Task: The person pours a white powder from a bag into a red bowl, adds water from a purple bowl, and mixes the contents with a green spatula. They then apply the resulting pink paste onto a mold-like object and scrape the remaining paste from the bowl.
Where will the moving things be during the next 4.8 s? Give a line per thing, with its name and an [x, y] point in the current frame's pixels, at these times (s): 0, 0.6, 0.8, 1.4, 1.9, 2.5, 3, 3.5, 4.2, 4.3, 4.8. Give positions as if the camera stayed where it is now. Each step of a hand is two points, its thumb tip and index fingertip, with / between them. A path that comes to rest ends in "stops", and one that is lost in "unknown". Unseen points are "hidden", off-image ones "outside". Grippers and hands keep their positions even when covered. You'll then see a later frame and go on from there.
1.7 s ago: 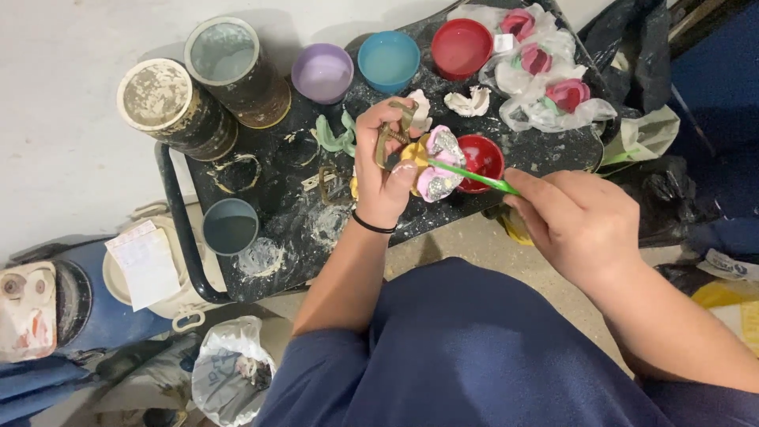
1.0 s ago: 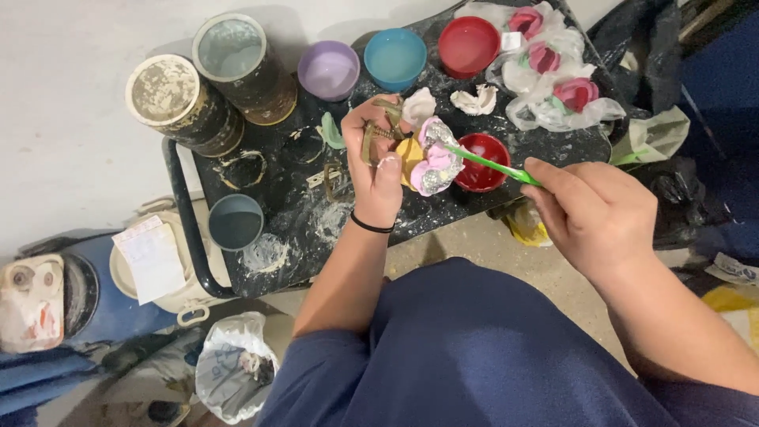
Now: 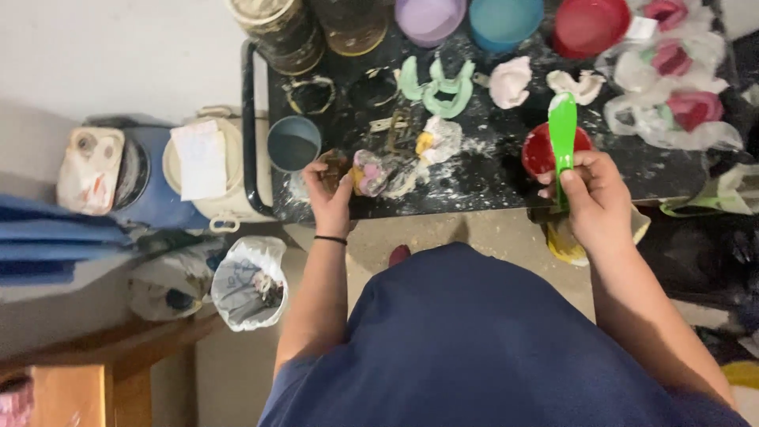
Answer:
green spatula: [562, 145] [660, 162] [660, 174] [567, 172] [639, 207] [592, 199] [609, 176] [603, 170] [644, 168] [665, 171] [674, 174]
left hand: [345, 175]/[327, 171] [374, 174]/[355, 157] [465, 166]/[458, 142] [562, 188]/[600, 119] [569, 190]/[601, 118] [571, 181]/[605, 118] [571, 201]/[600, 112] [577, 185]/[603, 146] [533, 187]/[552, 172] [531, 181]/[545, 173] [535, 182]/[532, 178]
right hand: [567, 172]/[566, 167] [646, 187]/[625, 175] [649, 196]/[634, 179] [586, 206]/[581, 178] [641, 235]/[643, 215] [609, 204]/[601, 222] [608, 207]/[620, 195] [600, 202]/[590, 181] [634, 197]/[629, 178] [649, 194]/[643, 177] [656, 198]/[652, 181]

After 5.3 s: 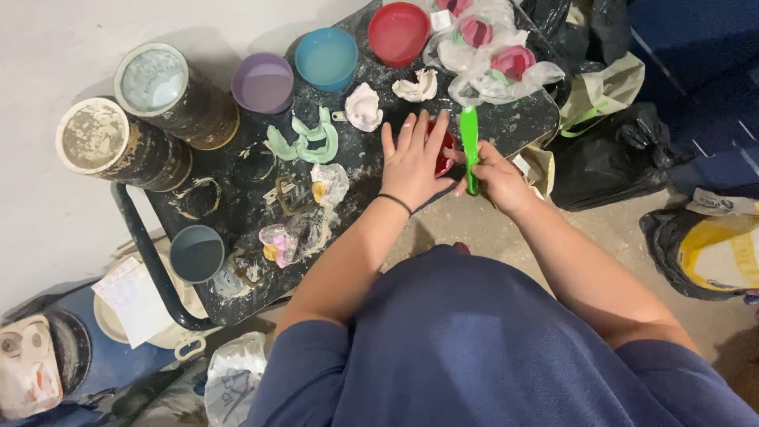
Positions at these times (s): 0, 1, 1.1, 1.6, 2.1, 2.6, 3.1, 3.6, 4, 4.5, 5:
green spatula: [471, 147] [543, 136] [539, 134] [522, 137] [538, 131] [507, 148] [510, 149] [455, 196] [462, 186] [459, 198] [470, 199]
left hand: [448, 184]/[442, 114] [471, 169]/[450, 121] [472, 171]/[451, 122] [467, 159]/[473, 140] [477, 178]/[475, 171] [468, 185]/[468, 180] [432, 188]/[430, 149] [430, 188]/[438, 144] [428, 180]/[430, 161] [432, 191]/[428, 158] [446, 178]/[450, 113]
right hand: [473, 171]/[465, 153] [542, 152]/[530, 153] [539, 152]/[527, 152] [524, 156]/[510, 155] [527, 149]/[515, 152] [501, 171]/[482, 170] [515, 165]/[493, 168] [475, 191]/[468, 185] [483, 188]/[477, 182] [482, 188]/[476, 183] [493, 195]/[489, 182]

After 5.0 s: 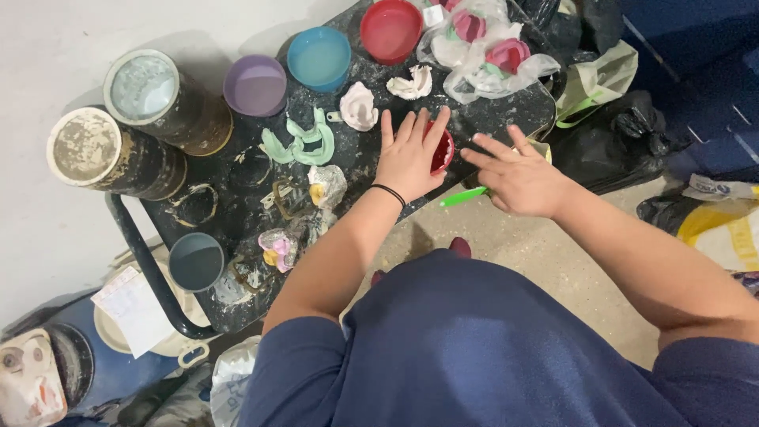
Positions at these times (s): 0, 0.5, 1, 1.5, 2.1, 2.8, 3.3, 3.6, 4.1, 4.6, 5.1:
green spatula: [467, 195] [467, 192] [441, 188] [467, 163] [490, 128] [490, 126] [468, 128] [443, 136] [449, 173] [465, 127] [486, 109]
red mixing bowl with paste residue: [439, 148] [439, 148] [439, 148] [439, 148] [439, 148] [439, 148] [428, 144] [419, 162] [426, 158] [467, 152] [505, 164]
left hand: [442, 174]/[444, 109] [426, 155]/[415, 105] [456, 136]/[456, 128] [425, 132]/[424, 113] [435, 139]/[418, 155] [407, 156]/[382, 106] [413, 175]/[394, 133] [372, 142]/[399, 124] [390, 120]/[425, 119] [452, 142]/[451, 108] [472, 122]/[479, 104]
right hand: [491, 189]/[486, 177] [492, 187]/[488, 175] [469, 187]/[468, 173] [490, 169]/[484, 160] [496, 153]/[499, 129] [499, 154]/[498, 148] [465, 138]/[454, 146] [455, 158]/[453, 136] [481, 167]/[468, 163] [510, 128]/[490, 116] [521, 97]/[488, 90]

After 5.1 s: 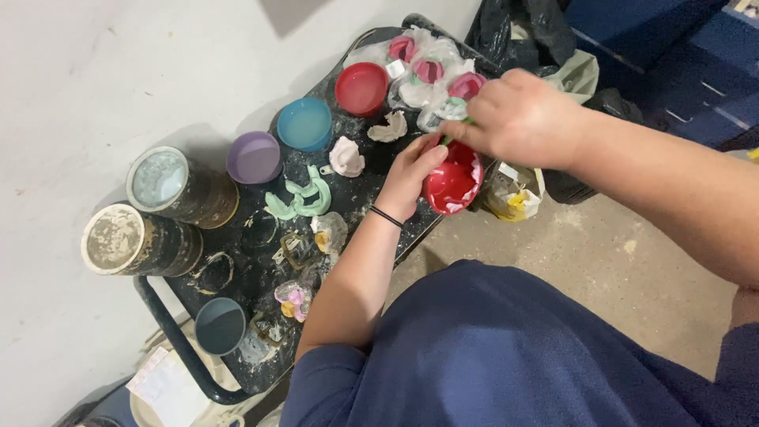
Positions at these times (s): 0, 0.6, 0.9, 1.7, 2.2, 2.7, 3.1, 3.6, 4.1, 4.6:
green spatula: [451, 136] [427, 191] [452, 177] [442, 177] [437, 170] [442, 164] [472, 124] [438, 190] [503, 164] [528, 146]
red mixing bowl with paste residue: [452, 178] [414, 159] [418, 151] [445, 154] [443, 144] [443, 145] [450, 143] [438, 149] [461, 147] [511, 122]
left hand: [443, 150]/[448, 133] [387, 170]/[396, 128] [380, 153]/[394, 116] [425, 132]/[429, 113] [430, 126]/[432, 108] [433, 122]/[434, 105] [441, 138]/[442, 109] [400, 161]/[411, 119] [430, 121]/[436, 121] [515, 123]/[505, 100]
right hand: [478, 120]/[448, 121] [443, 214]/[436, 200] [475, 199]/[459, 187] [484, 191]/[465, 173] [474, 184]/[461, 170] [483, 172]/[473, 166] [516, 132]/[486, 106] [465, 209]/[448, 203] [538, 166]/[515, 155] [553, 166]/[549, 153]

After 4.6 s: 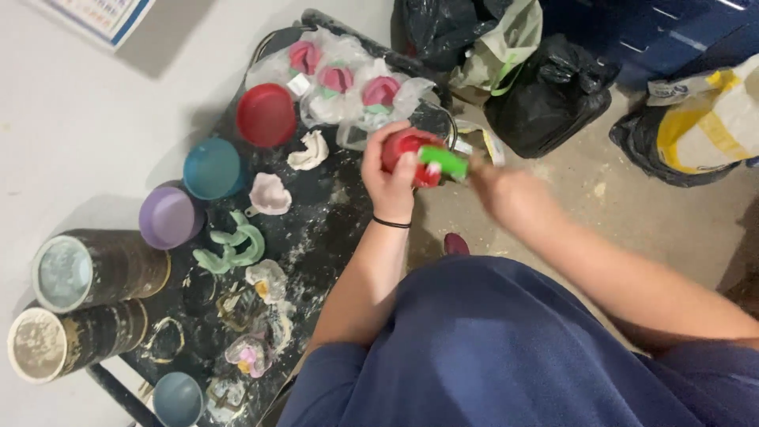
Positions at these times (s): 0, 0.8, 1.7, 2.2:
green spatula: [447, 163] [492, 128] [462, 112] [399, 100]
red mixing bowl with paste residue: [413, 157] [392, 141] [394, 146] [389, 142]
left hand: [420, 152]/[406, 125] [354, 150]/[365, 130] [374, 155]/[368, 133] [389, 168]/[370, 150]
right hand: [476, 181]/[470, 166] [517, 133]/[515, 125] [464, 122]/[445, 143] [416, 118]/[415, 113]

